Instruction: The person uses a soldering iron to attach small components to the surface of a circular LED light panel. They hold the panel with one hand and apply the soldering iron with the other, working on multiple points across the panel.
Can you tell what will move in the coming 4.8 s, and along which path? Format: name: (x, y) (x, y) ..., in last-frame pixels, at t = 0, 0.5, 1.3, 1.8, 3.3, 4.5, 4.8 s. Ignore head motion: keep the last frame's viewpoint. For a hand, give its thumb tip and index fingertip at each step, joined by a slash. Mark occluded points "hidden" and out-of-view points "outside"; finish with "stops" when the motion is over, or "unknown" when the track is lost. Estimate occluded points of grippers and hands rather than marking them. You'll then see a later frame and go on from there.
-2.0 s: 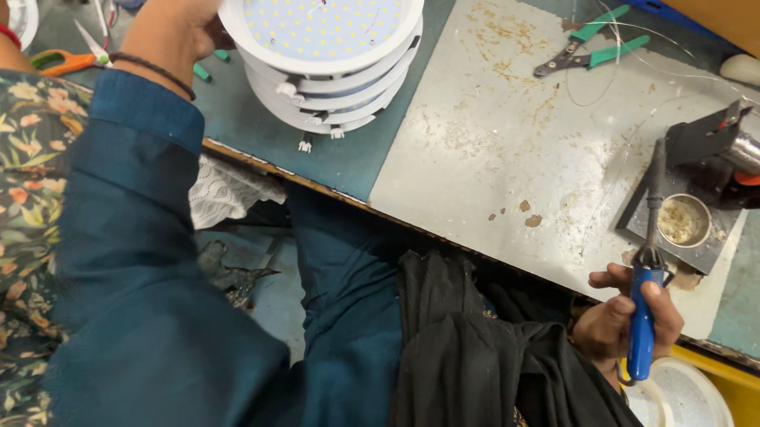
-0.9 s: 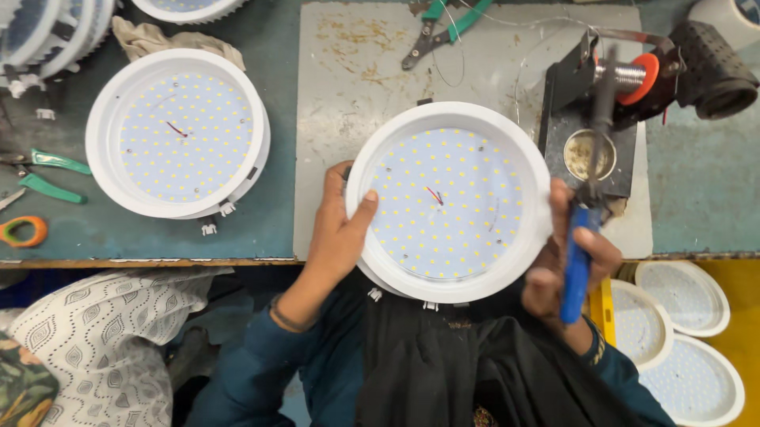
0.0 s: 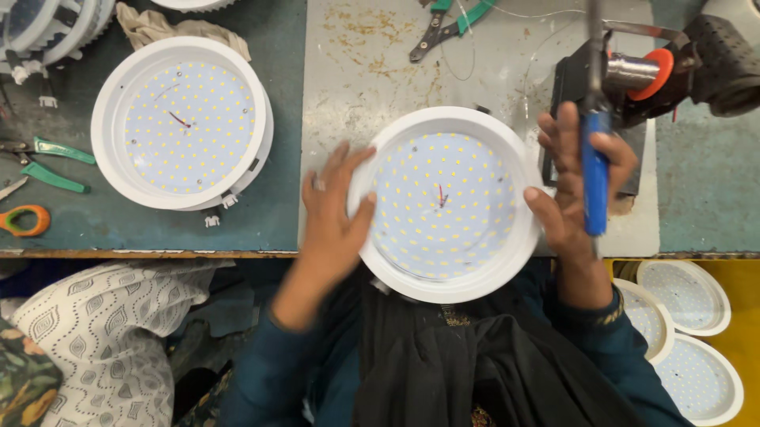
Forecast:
blue-handled soldering iron: (596, 119) (558, 153) (557, 175) (558, 184) (671, 206) (587, 239) (584, 239)
stacked round white LED panels: (444, 203) (449, 188) (442, 187) (445, 189) (443, 185) (435, 188) (434, 188)
left hand: (376, 195)/(371, 151) (430, 175)/(442, 155) (446, 216)/(448, 194) (444, 208)/(440, 208) (434, 203)/(429, 196) (427, 206)/(423, 202) (427, 206)/(422, 204)
right hand: (522, 189)/(594, 146) (510, 214)/(553, 183) (508, 232)/(549, 206) (509, 234)/(548, 217) (683, 284)/(724, 228) (617, 250)/(626, 242) (611, 245)/(623, 239)

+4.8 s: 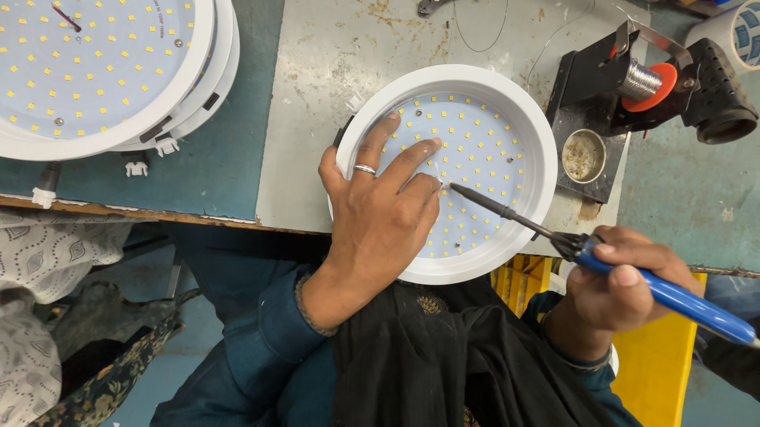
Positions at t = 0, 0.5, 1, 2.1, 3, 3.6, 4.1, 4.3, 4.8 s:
blue-handled soldering iron: (588, 250) (584, 254) (597, 265) (606, 253) (601, 75) (584, 131) (586, 136) stops
stacked round white LED panels: (446, 174) (445, 176) (443, 176) (444, 177) (459, 161) (457, 171) (456, 171) (455, 170) (470, 176)
left hand: (434, 194)/(428, 191) (431, 195)/(430, 191) (429, 192)/(425, 191) (426, 198)/(428, 192) (473, 64)/(506, 19) (440, 188)/(448, 184) (449, 204)/(451, 187) (451, 201)/(444, 185) (436, 152)/(455, 122)
right hand: (616, 260)/(628, 256) (622, 269)/(633, 258) (635, 281)/(665, 274) (652, 276)/(666, 267) (536, 153)/(606, 105) (518, 192)/(581, 163) (517, 191)/(580, 167) (519, 191)/(582, 166) (520, 196)/(584, 172)

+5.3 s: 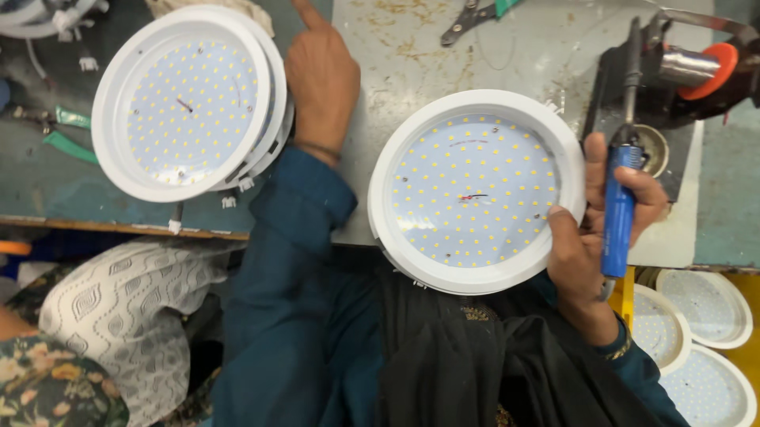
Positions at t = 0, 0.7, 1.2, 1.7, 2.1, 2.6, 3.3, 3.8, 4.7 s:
blue-handled soldering iron: (626, 148) (609, 145) (619, 160) (614, 169) (597, 164) (600, 157) (610, 159) (634, 171) (611, 258)
stacked round white LED panels: (476, 192) (467, 187) (475, 198) (477, 207) (464, 211) (465, 201) (476, 197) (475, 197) (462, 202)
beige cloth rag: (220, 5) (274, 18) (312, 28) (341, 78) (329, 52) (369, 75) stops
left hand: (327, 44)/(301, 8) (325, 22)/(321, 17) (398, 54)/(403, 50) (347, 117)/(336, 68) (380, 104)/(373, 99) (438, 183)/(443, 168) (468, 215)/(462, 214) (465, 214)/(453, 214) (452, 213)/(443, 213)
right hand: (555, 209)/(616, 182) (544, 208)/(601, 180) (553, 218)/(612, 194) (549, 226)/(606, 200) (540, 224)/(595, 187) (545, 218)/(595, 188) (550, 219)/(603, 190) (583, 221)/(632, 202) (646, 267)/(641, 251)

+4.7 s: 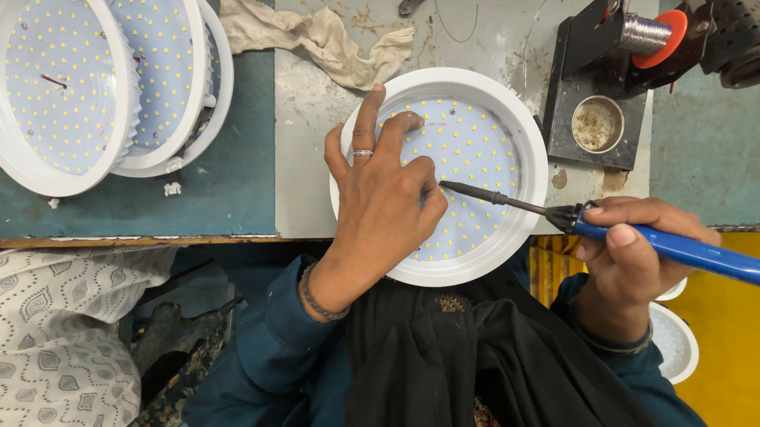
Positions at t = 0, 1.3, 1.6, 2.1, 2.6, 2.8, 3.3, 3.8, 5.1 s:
blue-handled soldering iron: (588, 222) (611, 223) (590, 217) (596, 214) (642, 183) (625, 206) (595, 211) (621, 212) (603, 197)
right hand: (622, 228)/(615, 212) (633, 228)/(612, 212) (612, 223)/(599, 206) (617, 214)/(604, 200) (691, 216)/(677, 180) (684, 209)/(674, 198) (629, 207)/(632, 202) (661, 212)/(668, 202) (635, 197)/(633, 186)

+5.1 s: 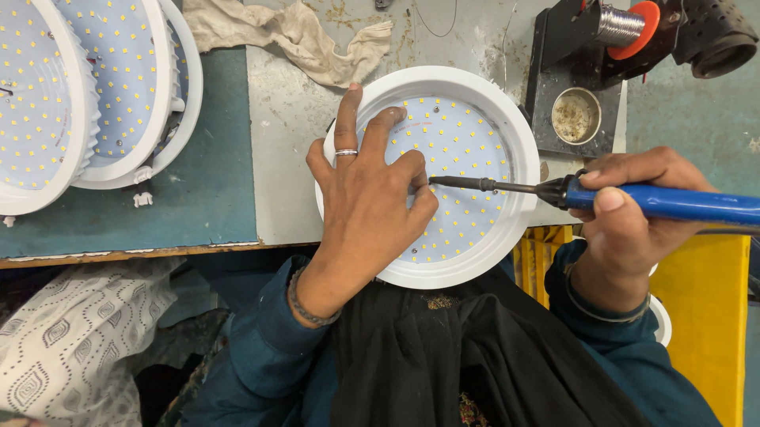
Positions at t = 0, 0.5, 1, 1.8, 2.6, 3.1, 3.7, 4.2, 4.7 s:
blue-handled soldering iron: (578, 193) (587, 207) (588, 197) (733, 145) (667, 99) (674, 94) (673, 87) outside (565, 152)
stacked round white LED panels: (429, 178) (430, 176) (429, 175) (419, 186) (423, 185) (425, 186) (428, 184) (428, 186) (448, 180)
left hand: (418, 192)/(413, 190) (419, 191)/(411, 191) (420, 191)/(413, 188) (429, 188)/(419, 186) (430, 189)/(419, 183) (432, 191)/(420, 186) (434, 189)/(423, 183) (431, 192)/(426, 185) (420, 189)/(418, 185)
right hand: (608, 192)/(606, 181) (622, 205)/(623, 191) (624, 203)/(620, 191) (645, 188)/(700, 164) (623, 150)/(633, 117) (622, 152)/(644, 114) (622, 151)/(642, 112) (650, 189)/outside (486, 245)/(531, 203)

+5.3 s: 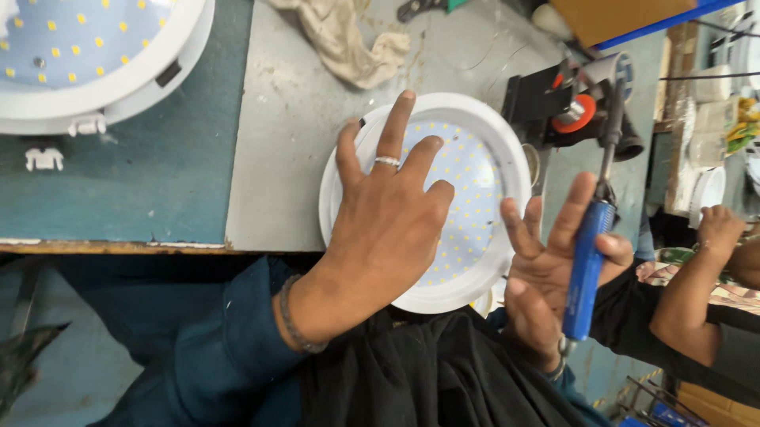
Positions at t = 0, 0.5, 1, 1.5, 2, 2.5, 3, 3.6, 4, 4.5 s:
blue-handled soldering iron: (600, 204) (648, 193) (635, 193) (652, 206) (665, 221) (648, 223) (625, 220) (611, 235) (607, 235) (604, 237)
stacked round white LED panels: (427, 203) (426, 182) (426, 182) (426, 182) (426, 182) (426, 182) (426, 178) (414, 190) stops
left hand: (437, 203)/(436, 199) (562, 217)/(570, 210) (561, 212)/(560, 221) (562, 220)/(566, 228) (542, 220)/(541, 208) (483, 204)/(500, 208) (455, 218)/(478, 188) (439, 223)/(463, 196) (450, 226)/(465, 198) (446, 222)/(464, 194)
right hand: (508, 280)/(599, 245) (579, 284)/(666, 230) (564, 276)/(647, 223) (557, 273)/(652, 241) (563, 271)/(660, 255) (557, 269)/(644, 255) (537, 266)/(621, 253) (524, 275)/(630, 258) (525, 273)/(629, 256) (521, 270)/(623, 255)

